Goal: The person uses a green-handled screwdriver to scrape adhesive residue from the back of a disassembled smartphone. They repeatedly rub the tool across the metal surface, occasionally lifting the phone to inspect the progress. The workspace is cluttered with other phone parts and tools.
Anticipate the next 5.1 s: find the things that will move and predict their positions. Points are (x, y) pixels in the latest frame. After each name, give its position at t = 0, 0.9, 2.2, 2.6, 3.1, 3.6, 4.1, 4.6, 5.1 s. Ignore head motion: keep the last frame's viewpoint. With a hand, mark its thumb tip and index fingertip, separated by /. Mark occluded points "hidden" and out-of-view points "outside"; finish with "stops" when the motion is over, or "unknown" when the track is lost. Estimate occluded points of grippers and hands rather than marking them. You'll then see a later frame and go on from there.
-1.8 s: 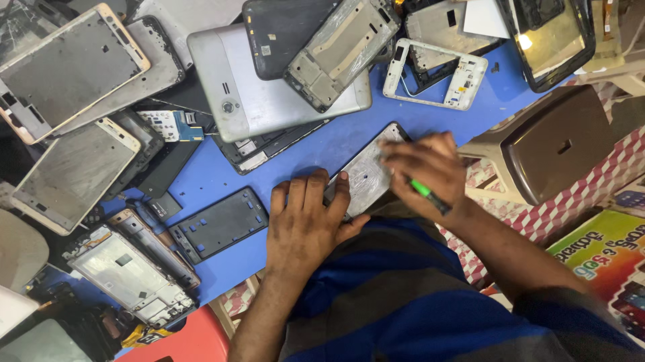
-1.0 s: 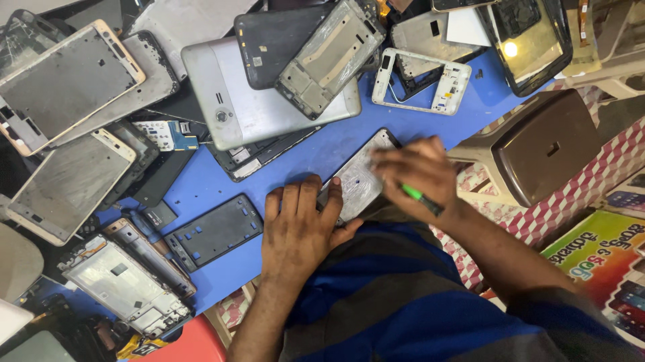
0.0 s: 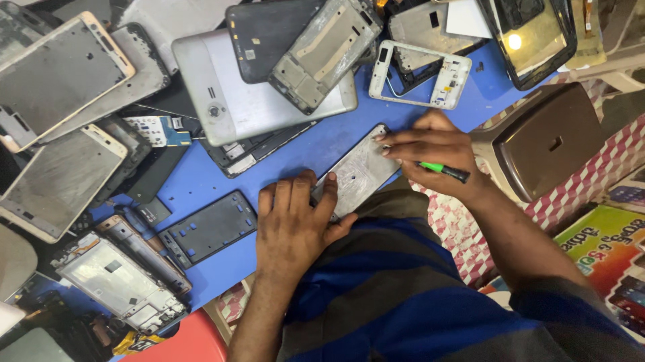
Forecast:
green and black screwdriver: (426, 165) (423, 181) (435, 167) (441, 169) (434, 179) (420, 188) (421, 190) (419, 185) (417, 181)
black-edged phone frame with scratched metal plate: (354, 176) (339, 186) (350, 180) (343, 181) stops
left hand: (354, 215)/(330, 178) (338, 217)/(316, 185) (332, 215)/(321, 180) (323, 213)/(319, 176) (326, 212)/(321, 177) stops
right hand: (393, 165)/(387, 161) (400, 182)/(391, 178) (407, 170)/(398, 164) (408, 171)/(399, 168) (400, 182)/(398, 180) (386, 194)/(381, 189) (388, 192)/(383, 189) (385, 191)/(378, 190) (387, 178)/(377, 173)

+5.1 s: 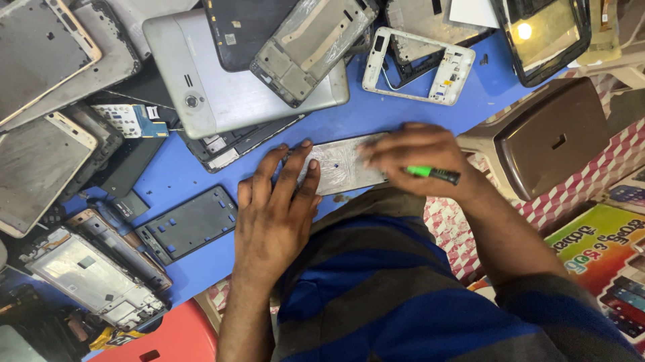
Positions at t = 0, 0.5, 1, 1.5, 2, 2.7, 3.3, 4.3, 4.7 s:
green and black screwdriver: (412, 169) (415, 164) (413, 167) (414, 171) (415, 168) (417, 173) (420, 172) (462, 122) (464, 118)
black-edged phone frame with scratched metal plate: (338, 166) (337, 164) (336, 164) (336, 163) (336, 163) (341, 164) (345, 162) (349, 156) (349, 159)
left hand: (319, 199)/(314, 168) (320, 200)/(314, 168) (319, 199)/(314, 167) (320, 199)/(313, 168) (320, 200)/(313, 167) (322, 198)/(316, 167) (325, 196)/(318, 167) (356, 178)/(363, 159) (346, 173)/(347, 166)
right hand: (382, 165)/(372, 160) (382, 160)/(372, 158) (384, 163)/(373, 159) (382, 170)/(374, 167) (382, 173)/(373, 167) (386, 173)/(379, 172) (388, 178)/(383, 175) (455, 132)/(430, 106) (461, 123)/(428, 106)

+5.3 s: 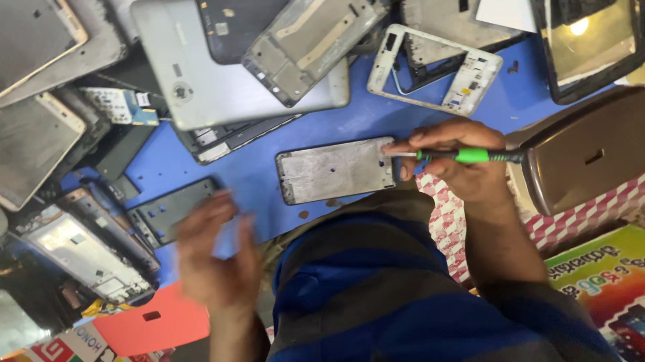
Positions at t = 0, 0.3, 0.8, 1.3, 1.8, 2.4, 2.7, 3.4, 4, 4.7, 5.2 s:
green and black screwdriver: (456, 155) (437, 174) (437, 174) (433, 175) (440, 168) (450, 153) (456, 146) (424, 128) (418, 124) (411, 141) (405, 143)
black-edged phone frame with scratched metal plate: (337, 171) (335, 169) (333, 167) (333, 167) (333, 167) (333, 167) (334, 167) (344, 169) (323, 160) (308, 151) (321, 166)
left hand: (247, 208)/(223, 203) (359, 186)/(348, 163) (368, 184)/(362, 174) (360, 184)/(361, 179) (330, 171)/(328, 170) (244, 176)/(232, 175) (312, 186)/(300, 163) (332, 189)/(305, 143) (322, 182)/(284, 131) (293, 158)/(285, 128) (306, 187)/(314, 149)
right hand: (434, 170)/(417, 144) (408, 195)/(409, 174) (411, 196)/(409, 179) (407, 195)/(406, 177) (411, 187)/(409, 172) (436, 176)/(426, 152) (445, 166)/(429, 137) (401, 129)/(398, 116) (399, 128)/(387, 117) (388, 163)/(369, 122) (468, 197)/(388, 121)

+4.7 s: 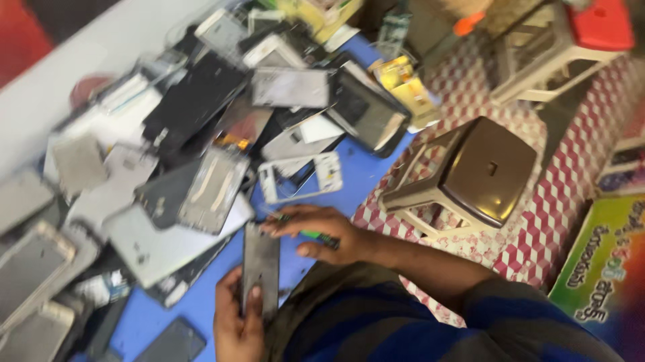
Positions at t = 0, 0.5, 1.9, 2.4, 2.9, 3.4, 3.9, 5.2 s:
green and black screwdriver: (306, 232) (305, 235) (293, 304) (278, 324) (272, 312) (268, 337) (267, 330) (267, 317)
black-edged phone frame with scratched metal plate: (261, 274) (270, 279) (266, 289) (235, 311) (231, 316) (222, 320) (227, 313) (225, 313)
left hand: (256, 286)/(244, 267) (270, 302)/(266, 271) (274, 297)/(257, 291) (186, 322)/(233, 278) (179, 337)/(202, 275) (184, 345)/(200, 283) (187, 332)/(203, 282) (187, 329)/(201, 283)
right hand: (298, 252)/(277, 234) (350, 247)/(292, 228) (279, 309)/(272, 301) (259, 319)/(250, 322) (252, 316)/(241, 316) (252, 332)/(238, 335) (250, 324)/(240, 327) (255, 330)/(243, 326)

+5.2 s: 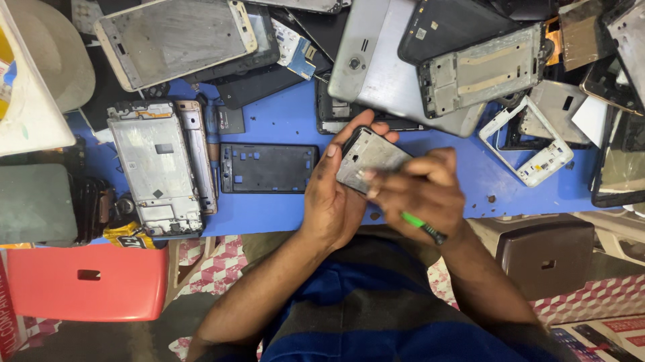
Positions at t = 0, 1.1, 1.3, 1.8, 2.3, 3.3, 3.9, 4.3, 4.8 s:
green and black screwdriver: (404, 213) (408, 217) (415, 207) (419, 209) (410, 214) (413, 222) (422, 220) (439, 204) (433, 209)
black-edged phone frame with scratched metal plate: (386, 172) (387, 171) (387, 169) (391, 179) (390, 184) (392, 183) (395, 184) (397, 180) (395, 179)
left hand: (332, 143)/(368, 115) (330, 141)/(366, 111) (330, 141)/(365, 111) (339, 144)/(374, 116) (345, 146)/(379, 122) (346, 146)/(380, 122) (347, 146)/(380, 124) (347, 145)/(375, 119) (344, 146)/(372, 116)
right hand: (375, 207)/(373, 195) (379, 203)/(376, 196) (382, 196)/(381, 190) (392, 189)/(386, 185) (391, 196)/(387, 187) (393, 208)/(389, 194) (391, 209)/(385, 203) (406, 197)/(403, 191) (400, 201)/(396, 197)

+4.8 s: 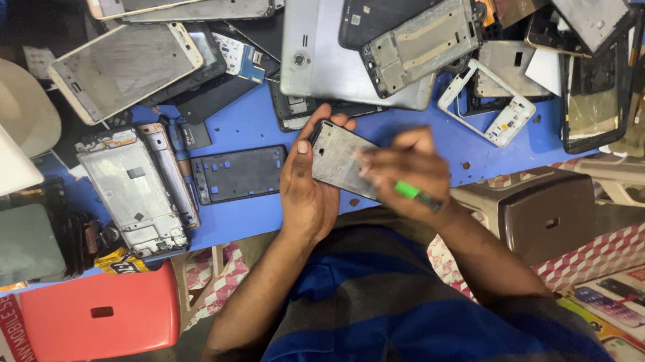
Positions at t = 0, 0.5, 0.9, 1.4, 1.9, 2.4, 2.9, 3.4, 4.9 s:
green and black screwdriver: (400, 185) (393, 190) (394, 191) (396, 185) (403, 184) (404, 190) (398, 201) (409, 191) (405, 195)
right hand: (368, 184)/(363, 181) (364, 186)/(358, 180) (370, 179)/(363, 171) (371, 180)/(365, 172) (375, 178)/(369, 171) (379, 183)/(372, 178) (378, 186)/(374, 180) (384, 178)/(381, 173) (380, 182)/(377, 176)

